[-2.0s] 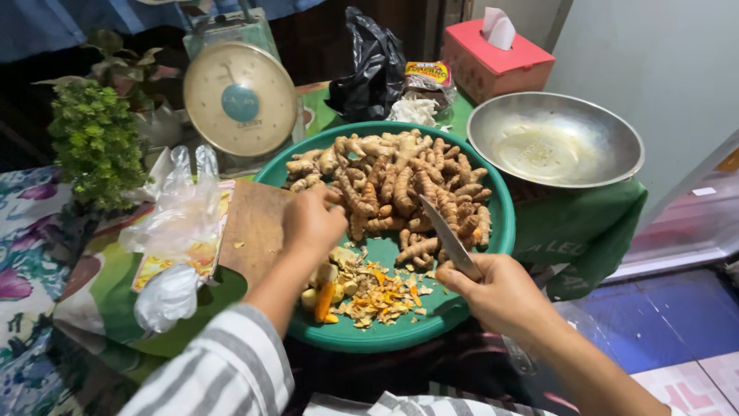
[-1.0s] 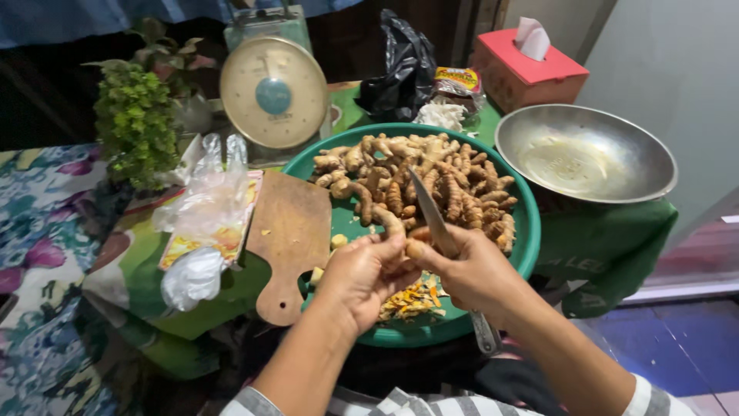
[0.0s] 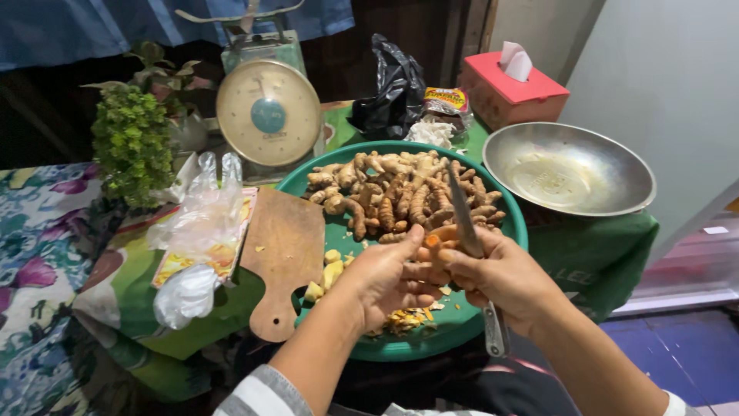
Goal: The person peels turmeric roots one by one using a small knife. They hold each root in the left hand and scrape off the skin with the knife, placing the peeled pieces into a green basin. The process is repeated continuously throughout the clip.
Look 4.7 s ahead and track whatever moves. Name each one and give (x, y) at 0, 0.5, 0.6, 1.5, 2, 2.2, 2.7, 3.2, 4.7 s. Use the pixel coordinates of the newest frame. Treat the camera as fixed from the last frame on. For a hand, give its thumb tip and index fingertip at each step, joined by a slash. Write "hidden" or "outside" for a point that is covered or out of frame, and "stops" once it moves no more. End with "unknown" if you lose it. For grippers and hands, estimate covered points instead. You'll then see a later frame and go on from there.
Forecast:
small steel knife: (475, 254) (442, 280) (444, 279) (406, 286) (406, 281) (415, 291) (409, 281) (401, 283) (420, 293)
small turmeric root: (436, 242) (370, 256) (367, 255) (374, 256) (382, 263) (373, 252) (387, 269) (377, 268) (371, 269)
left hand: (416, 232)/(432, 257) (366, 257)/(368, 251) (364, 257)/(366, 250) (363, 261)/(363, 249) (372, 265)/(372, 253) (363, 252)/(365, 245) (373, 264)/(374, 254) (366, 265)/(372, 254) (364, 260)/(364, 252)
right hand: (444, 256)/(435, 245) (430, 255)/(413, 242) (432, 256)/(417, 238) (398, 290)/(385, 251) (397, 281)/(382, 261) (405, 283)/(388, 249) (399, 280)/(387, 262) (397, 284)/(381, 266) (404, 268)/(402, 271)

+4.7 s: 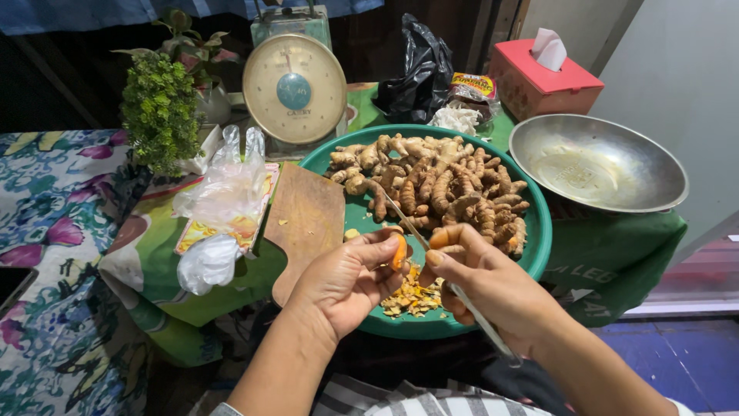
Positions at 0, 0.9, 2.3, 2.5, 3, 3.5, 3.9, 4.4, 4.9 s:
small steel knife: (448, 277) (434, 270) (424, 269) (424, 266) (431, 259) (428, 264) (437, 268) (441, 269) (434, 273)
small turmeric root: (397, 251) (396, 255) (391, 239) (398, 243) (412, 249) (402, 243) (404, 249) (415, 259) (386, 239)
left hand: (392, 241)/(391, 234) (393, 243)/(397, 235) (387, 239)/(388, 234) (392, 246)/(390, 239) (398, 246)/(398, 241) (393, 243)/(391, 235) (396, 248)/(396, 235) (405, 258)/(414, 244) (382, 244)/(383, 232)
right hand: (433, 251)/(429, 255) (426, 252)/(403, 237) (418, 263)/(399, 245) (418, 254)/(405, 251) (427, 244)/(408, 237) (421, 246)/(406, 245) (430, 242)/(409, 243) (432, 240)/(419, 245) (428, 251)/(402, 235)

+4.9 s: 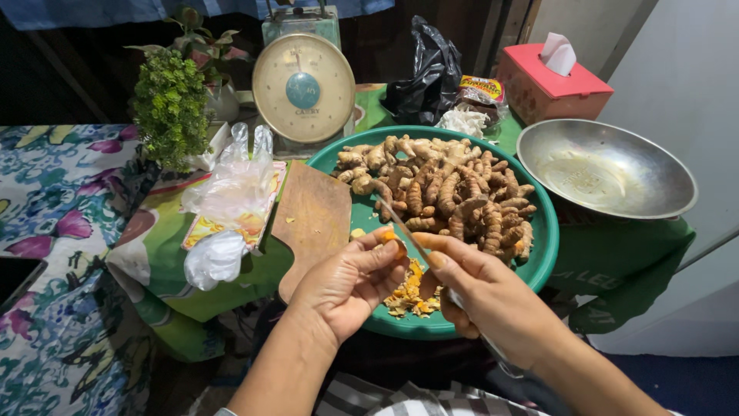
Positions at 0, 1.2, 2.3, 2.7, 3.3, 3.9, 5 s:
small turmeric root: (391, 242) (406, 254) (421, 267) (421, 269) (391, 242) (394, 243) (406, 248)
left hand: (387, 246)/(388, 234) (402, 257)/(398, 245) (413, 262)/(418, 249) (414, 266)/(421, 253) (386, 250)/(391, 231) (389, 253)/(397, 238) (401, 252)/(401, 237)
right hand: (433, 254)/(408, 238) (427, 258)/(413, 258) (436, 249)/(417, 251) (435, 246)/(422, 254) (427, 261)/(403, 247) (424, 266)/(405, 252) (430, 255)/(409, 235)

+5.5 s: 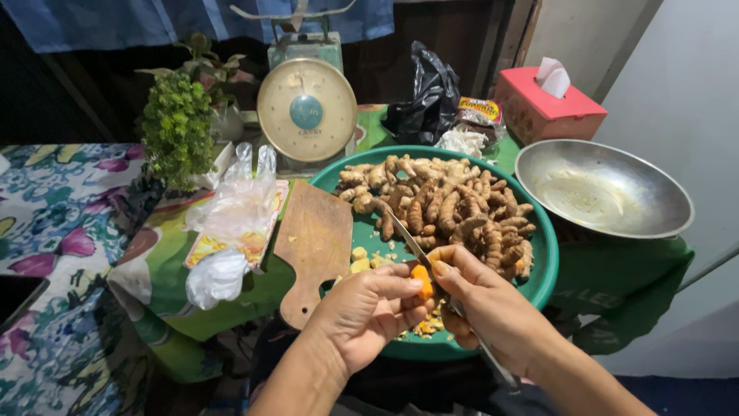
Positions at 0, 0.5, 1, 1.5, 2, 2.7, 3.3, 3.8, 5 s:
small steel knife: (443, 289) (445, 271) (454, 297) (451, 293) (451, 293) (450, 271) (447, 288) stops
small turmeric root: (421, 281) (382, 272) (378, 276) (378, 272) (375, 270) (404, 240) (400, 236) (403, 239) (418, 259)
left hand: (411, 285)/(414, 270) (380, 284)/(381, 250) (379, 291)/(376, 261) (379, 286)/(376, 255) (379, 284)/(375, 253) (412, 253)/(401, 222) (400, 246)/(391, 222) (400, 249)/(396, 227) (408, 260)/(412, 247)
right hand: (437, 263)/(423, 269) (440, 265)/(432, 288) (433, 282)/(431, 302) (430, 279)/(437, 306) (427, 281)/(419, 278) (454, 264)/(431, 245) (446, 271)/(424, 245) (437, 276)/(414, 251) (439, 273)/(421, 259)

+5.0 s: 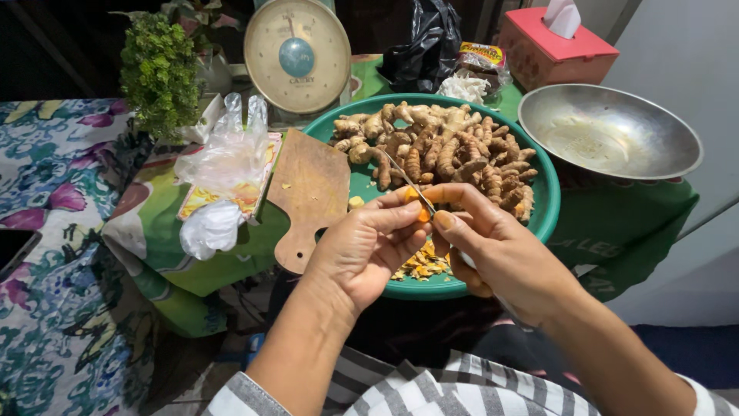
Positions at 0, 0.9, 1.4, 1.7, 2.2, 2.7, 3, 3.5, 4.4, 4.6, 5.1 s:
small steel knife: (446, 229) (454, 236) (438, 237) (440, 235) (447, 233) (465, 231) (446, 231) (433, 240) (446, 232) (458, 238) (443, 232)
small turmeric root: (418, 205) (406, 197) (393, 193) (404, 202) (416, 208) (418, 213) (393, 199) (391, 198) (418, 214) (422, 220) (407, 217)
left hand: (408, 206)/(412, 193) (401, 204)/(404, 187) (389, 204)/(388, 187) (405, 212)/(404, 194) (410, 215)/(413, 198) (412, 216)/(419, 199) (388, 207)/(385, 190) (387, 203)/(389, 190) (411, 215)/(418, 204) (411, 218)/(418, 207) (401, 208)/(409, 203)
right hand: (441, 216)/(421, 204) (450, 213)/(424, 192) (433, 227)/(409, 199) (430, 221)/(415, 211) (436, 212)/(417, 204) (463, 200)/(439, 193) (440, 221)/(416, 200) (429, 232)/(405, 211) (437, 215)/(415, 204) (454, 211)/(435, 203) (440, 223)/(412, 203)

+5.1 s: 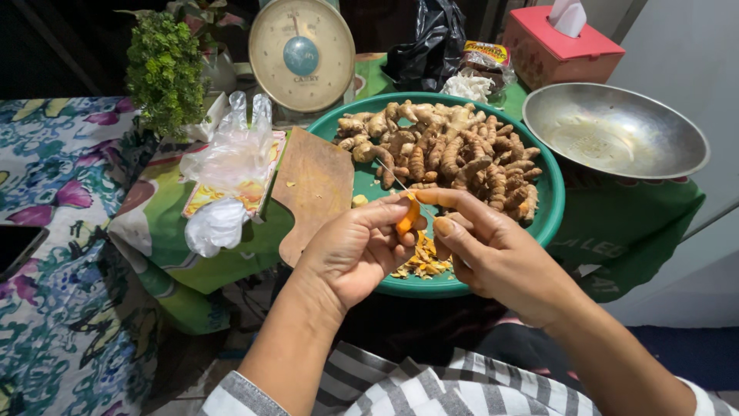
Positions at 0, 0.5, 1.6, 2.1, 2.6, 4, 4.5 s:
small steel knife: (443, 230) (458, 231) (440, 234) (452, 232) (449, 238) (490, 243) (495, 238)
small turmeric root: (408, 215) (407, 203) (401, 215) (399, 212) (407, 223) (341, 238) hidden
left hand: (402, 205)/(410, 200) (414, 212)/(410, 200) (414, 231)/(405, 209) (410, 227)/(406, 205) (420, 234)/(411, 214) (423, 252)/(412, 236) (430, 171)/(428, 151)
right hand: (441, 221)/(413, 200) (455, 211)/(432, 198) (431, 226)/(413, 212) (448, 216)/(422, 204) (443, 215)/(424, 221) (469, 234)/(456, 251) (469, 227)/(471, 247)

